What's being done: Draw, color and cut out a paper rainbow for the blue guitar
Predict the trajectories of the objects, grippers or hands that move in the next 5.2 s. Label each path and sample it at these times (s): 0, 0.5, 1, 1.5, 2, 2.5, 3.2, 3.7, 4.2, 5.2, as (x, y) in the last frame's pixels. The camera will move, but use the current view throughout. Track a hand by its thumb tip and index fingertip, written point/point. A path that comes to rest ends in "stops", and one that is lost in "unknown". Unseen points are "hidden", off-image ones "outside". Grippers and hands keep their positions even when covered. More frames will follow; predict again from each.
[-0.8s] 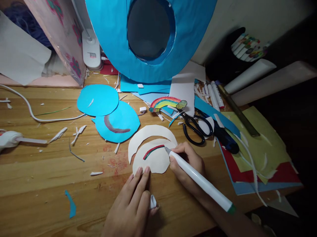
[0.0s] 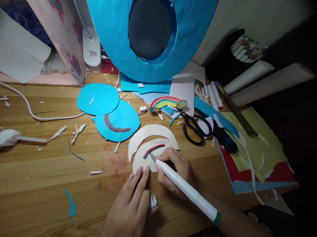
white marker with green end: (186, 189) (185, 187) (189, 184) (193, 182) (186, 190) (183, 193) (183, 183) (184, 182) (186, 179) (202, 151)
left hand: (152, 202)/(148, 195) (151, 201)/(148, 195) (153, 201)/(149, 194) (154, 202)/(149, 193) (153, 202)/(148, 195) (151, 202)/(151, 188) (152, 202)/(149, 190) stops
right hand: (161, 166)/(160, 164) (159, 167)/(158, 164) (162, 164)/(162, 159) (165, 161)/(167, 157) (161, 167)/(160, 165) (158, 173)/(158, 173) (157, 171)/(157, 167) (157, 170)/(157, 168) (157, 171)/(158, 168) (177, 146)/(177, 142)

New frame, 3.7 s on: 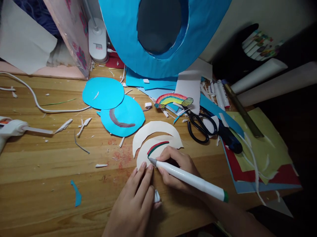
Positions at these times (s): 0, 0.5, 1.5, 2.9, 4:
white marker with green end: (189, 178) (191, 176) (209, 149) stops
white paper with red and green arc: (157, 144) (158, 145) (157, 147) (154, 156) (154, 156)
white cap of green marker: (157, 196) (157, 196) (155, 194) (184, 197) (184, 196)
left hand: (155, 198)/(155, 184) (155, 199)/(155, 185) (156, 192)/(154, 185) (183, 196)/(179, 190) (182, 196)/(178, 190)
right hand: (161, 166)/(162, 164) (161, 167)/(163, 164) (182, 143)/(183, 139) (174, 151)/(185, 158) (175, 151)/(187, 158)

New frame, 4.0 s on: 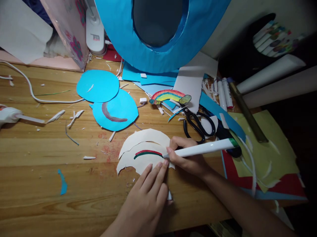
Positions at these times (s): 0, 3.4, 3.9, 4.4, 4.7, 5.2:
white marker with pink end: hidden (242, 148) (220, 200) (239, 187) (174, 188) (174, 189)
white cap of pink marker: hidden (179, 147) (169, 217) (125, 211) (133, 201) (135, 202)
left hand: (168, 195)/(165, 189) (148, 184)/(148, 155) (170, 224)/(164, 206) (130, 221)/(125, 204) (135, 205)/(130, 193) (132, 203)/(129, 197)
right hand: (165, 149)/(177, 157) outside/(310, 138) (170, 227)/(172, 217) (191, 157)/(189, 143) (143, 169)/(145, 165) (144, 169)/(144, 165)

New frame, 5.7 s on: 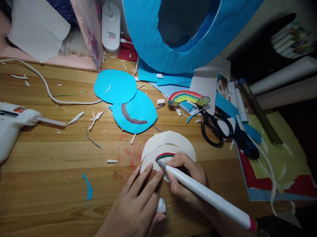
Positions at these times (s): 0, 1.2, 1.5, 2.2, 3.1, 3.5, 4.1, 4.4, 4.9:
white marker with pink end: (207, 194) (207, 192) (207, 191) (207, 193) (206, 194) (252, 177) (231, 152) stops
white cap of pink marker: (161, 206) (161, 206) (161, 206) (161, 206) (161, 206) (162, 210) (196, 195) (196, 195) (198, 196)
left hand: (160, 205)/(156, 199) (159, 204)/(156, 200) (159, 203)/(156, 200) (158, 203)/(156, 200) (157, 204)/(158, 196) (167, 214)/(158, 207) (193, 195)/(189, 185) (194, 196)/(188, 186) (199, 199)/(190, 184)
right hand: (170, 172)/(171, 168) (170, 173)/(172, 172) (169, 172)/(172, 170) (169, 171)/(171, 169) (168, 173)/(170, 172) (199, 158)/(198, 157) (189, 149)/(200, 158) stops

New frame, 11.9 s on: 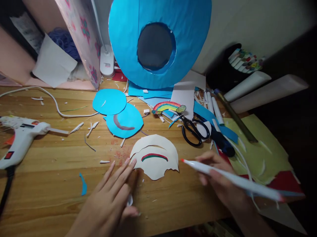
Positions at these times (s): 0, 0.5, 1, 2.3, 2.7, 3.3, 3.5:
white marker with orange end: (233, 180) (193, 172) (182, 177) (180, 180) (177, 202) outside (167, 197)
white cap of orange marker: (130, 200) (143, 198) (146, 206) (136, 196) (137, 200) (128, 212) (169, 157)
left hand: (133, 207)/(131, 201) (148, 198)/(142, 194) (151, 203)/(147, 197) (145, 202)/(135, 204) (135, 204)/(139, 208) (127, 214)/(134, 201) (130, 217)/(135, 195)
right hand: (211, 165)/(202, 161) (167, 164)/(169, 161) (157, 168)/(156, 165) (163, 181)/(160, 183) (142, 217)/(143, 205) outside/(134, 234) (149, 201)/(159, 216)

